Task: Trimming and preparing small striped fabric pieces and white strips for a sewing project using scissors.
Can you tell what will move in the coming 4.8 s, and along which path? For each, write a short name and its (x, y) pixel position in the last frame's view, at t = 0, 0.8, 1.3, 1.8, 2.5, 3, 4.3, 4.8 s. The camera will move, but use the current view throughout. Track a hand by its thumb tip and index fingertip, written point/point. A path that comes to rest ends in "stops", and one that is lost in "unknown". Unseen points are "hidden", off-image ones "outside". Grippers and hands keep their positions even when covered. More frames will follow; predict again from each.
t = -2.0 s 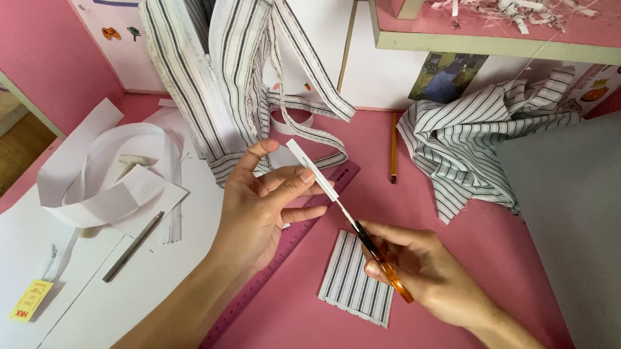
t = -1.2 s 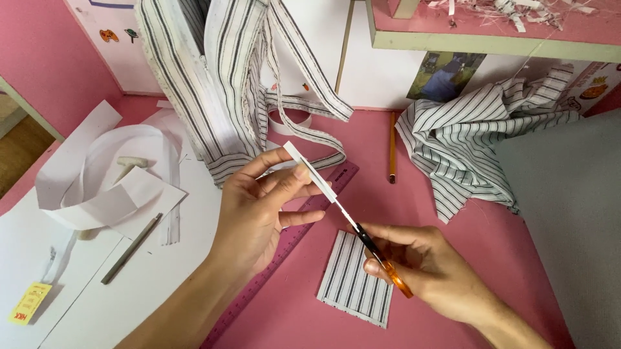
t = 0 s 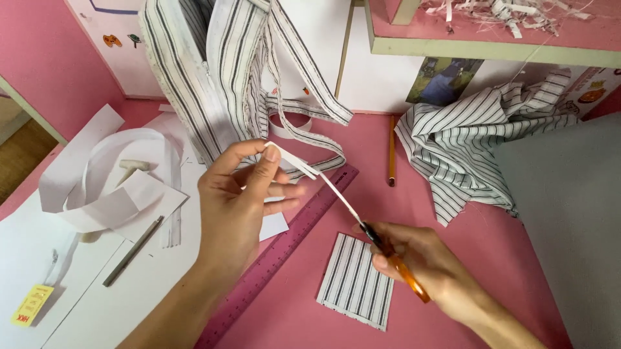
orange-handled scissors: (376, 240) (386, 244) (378, 242) (372, 242) (372, 241) (372, 242) (365, 241) (383, 215)
narrow white tape strip: (293, 161) (304, 175) (329, 191) (333, 189) (321, 184) (334, 195) (337, 203) (334, 209)
left hand: (276, 154)/(279, 152) (294, 167)/(291, 159) (319, 189)/(319, 179) (330, 200)/(323, 176) (313, 185)/(309, 171) (328, 196)/(309, 147) (326, 202)/(286, 186) (327, 207)/(300, 186)
right hand: (370, 258)/(365, 251) (392, 255)/(361, 243) (381, 265)/(364, 255) (376, 269)/(348, 231) (377, 266)/(349, 234) (378, 269)/(348, 229) (360, 267)/(351, 226) (373, 248)/(372, 202)

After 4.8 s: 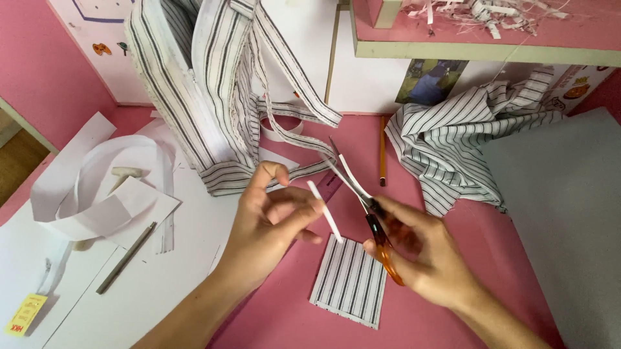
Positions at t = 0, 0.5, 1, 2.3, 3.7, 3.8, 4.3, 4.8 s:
orange-handled scissors: (372, 215) (366, 221) (371, 218) (368, 219) (405, 224) stops
small striped fabric square: (348, 281) (348, 281) (348, 281) (348, 281) (368, 302) (367, 300) (367, 288) (363, 285)
narrow white tape strip: (324, 210) (294, 153) (313, 175) (325, 169) (325, 178) (329, 181) (337, 204) (335, 201)
narrow white tape strip: (353, 177) (346, 208) (348, 207) (344, 211) (357, 215) (361, 220) (367, 244) (365, 244)
left hand: (317, 208)/(290, 188) (325, 206)/(327, 193) (319, 211)/(324, 210) (343, 218)/(343, 206) (347, 227)/(345, 222) (349, 231)/(348, 227) (355, 254)/(345, 259) (354, 250)/(346, 253)
right hand: (364, 248)/(363, 203) (384, 254)/(375, 202) (384, 246)/(378, 197) (383, 248)/(375, 195) (352, 307)/(354, 222) (352, 306)/(348, 248) (367, 253)/(348, 238) (365, 253)/(347, 234)

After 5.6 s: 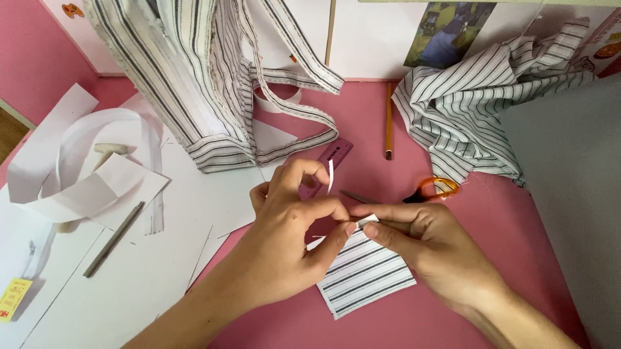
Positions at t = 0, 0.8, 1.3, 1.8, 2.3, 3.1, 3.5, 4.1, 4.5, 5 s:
small striped fabric square: (362, 267) (358, 267) (354, 257) (364, 237) (370, 230) (368, 233) (367, 234) (369, 235) (365, 243) (365, 192)
narrow white tape strip: (331, 174) (329, 175) (315, 173) (311, 176) (310, 172) (308, 171) (308, 173) (283, 148) (324, 171) (323, 213)
left hand: (348, 231)/(346, 236) (346, 229)/(341, 234) (350, 227)/(341, 223) (346, 224)/(340, 221) (339, 211)/(335, 220) (338, 211)/(328, 228) (338, 211)/(333, 223) (316, 175)/(306, 182) (352, 216)/(353, 206) (346, 216)/(350, 215)
right hand: (365, 231)/(346, 210) (363, 223)/(347, 211) (367, 218)/(352, 205) (383, 207)/(370, 191) (388, 203)/(375, 185) (387, 204)/(373, 188) (386, 207)/(371, 188) (396, 200)/(380, 184) (383, 207)/(367, 193) (417, 165)/(386, 177)

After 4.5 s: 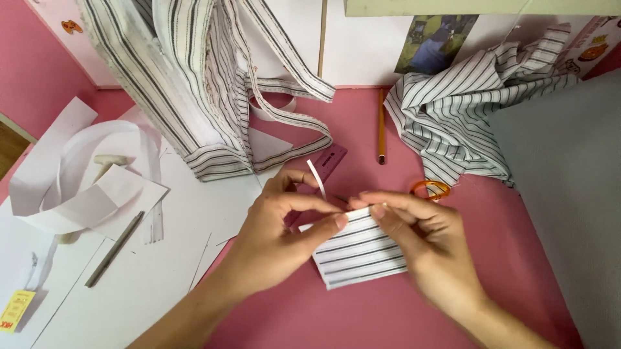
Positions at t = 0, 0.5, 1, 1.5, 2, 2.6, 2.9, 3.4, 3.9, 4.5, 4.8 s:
small striped fabric square: (355, 246) (348, 198) (352, 191) (348, 194) (342, 182) (339, 179) (343, 177) (356, 183) (360, 175) (365, 165) (360, 168)
narrow white tape strip: (316, 177) (316, 218) (254, 149) (278, 149) (271, 147) (262, 142) (269, 148) (287, 163) (273, 144) (345, 202) (340, 201)
left hand: (344, 221)/(345, 211) (338, 221)/(341, 220) (319, 193)/(300, 157) (316, 185)/(304, 182) (307, 176)/(300, 178) (303, 173)/(296, 178) (307, 177)/(298, 182) (308, 187)/(333, 197) (301, 174)/(306, 145) (347, 209)/(321, 159) (337, 204)/(308, 168)
right hand: (374, 211)/(358, 198) (406, 169)/(377, 182) (382, 200)/(374, 183) (380, 201)/(371, 186) (383, 209)/(384, 190) (392, 196)/(389, 181) (397, 197)/(398, 179) (409, 183)/(391, 171) (390, 199)/(386, 187) (365, 216)/(356, 205) (363, 216)/(346, 193)

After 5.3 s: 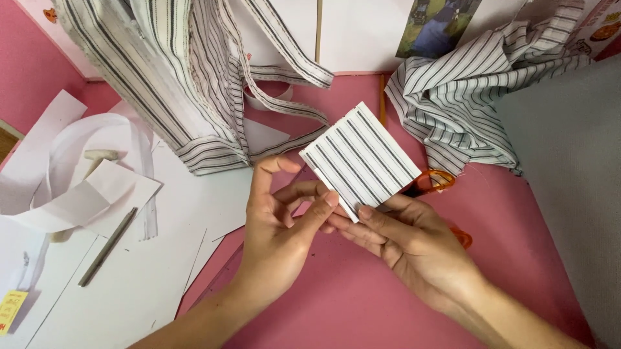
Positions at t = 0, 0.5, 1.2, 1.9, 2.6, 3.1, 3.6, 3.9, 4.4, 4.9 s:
small striped fabric square: (360, 161) (362, 164) (364, 163) (367, 163) (370, 165) (370, 166) (374, 165) (370, 164) (361, 161) (356, 167)
left hand: (332, 201)/(300, 176) (331, 199)/(297, 177) (330, 197)/(298, 181) (331, 199)/(296, 190) (330, 198)/(289, 195) (329, 200)/(291, 197) (331, 198)/(293, 197) (312, 181)/(283, 181) (319, 190)/(290, 167) (341, 214)/(340, 179)
right hand: (362, 216)/(345, 198) (359, 222)/(340, 196) (356, 227)/(339, 195) (360, 224)/(342, 199) (356, 230)/(341, 202) (356, 232)/(339, 202) (356, 232)/(342, 203) (357, 227)/(345, 206) (370, 222)/(353, 200) (370, 210)/(351, 186)

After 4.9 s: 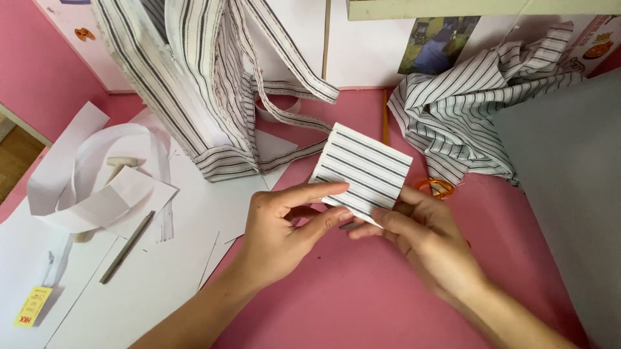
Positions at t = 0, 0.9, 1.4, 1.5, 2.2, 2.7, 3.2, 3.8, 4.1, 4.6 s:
small striped fabric square: (360, 174) (363, 176) (362, 176) (360, 177) (352, 182) (343, 249) (349, 250) (347, 252) (344, 253) (343, 255)
left hand: (347, 216)/(346, 184) (356, 219)/(330, 153) (336, 200)/(325, 148) (337, 200)/(324, 150) (321, 199)/(327, 162) (345, 207)/(349, 201) (344, 218)/(354, 203) stops
right hand: (373, 213)/(356, 191) (362, 214)/(354, 198) (362, 214)/(351, 194) (360, 219)/(349, 200) (391, 187)/(386, 182) (357, 221)/(350, 209) (358, 221)/(348, 213) (361, 225)/(351, 214) (359, 222)/(348, 210) (359, 225)/(346, 210)

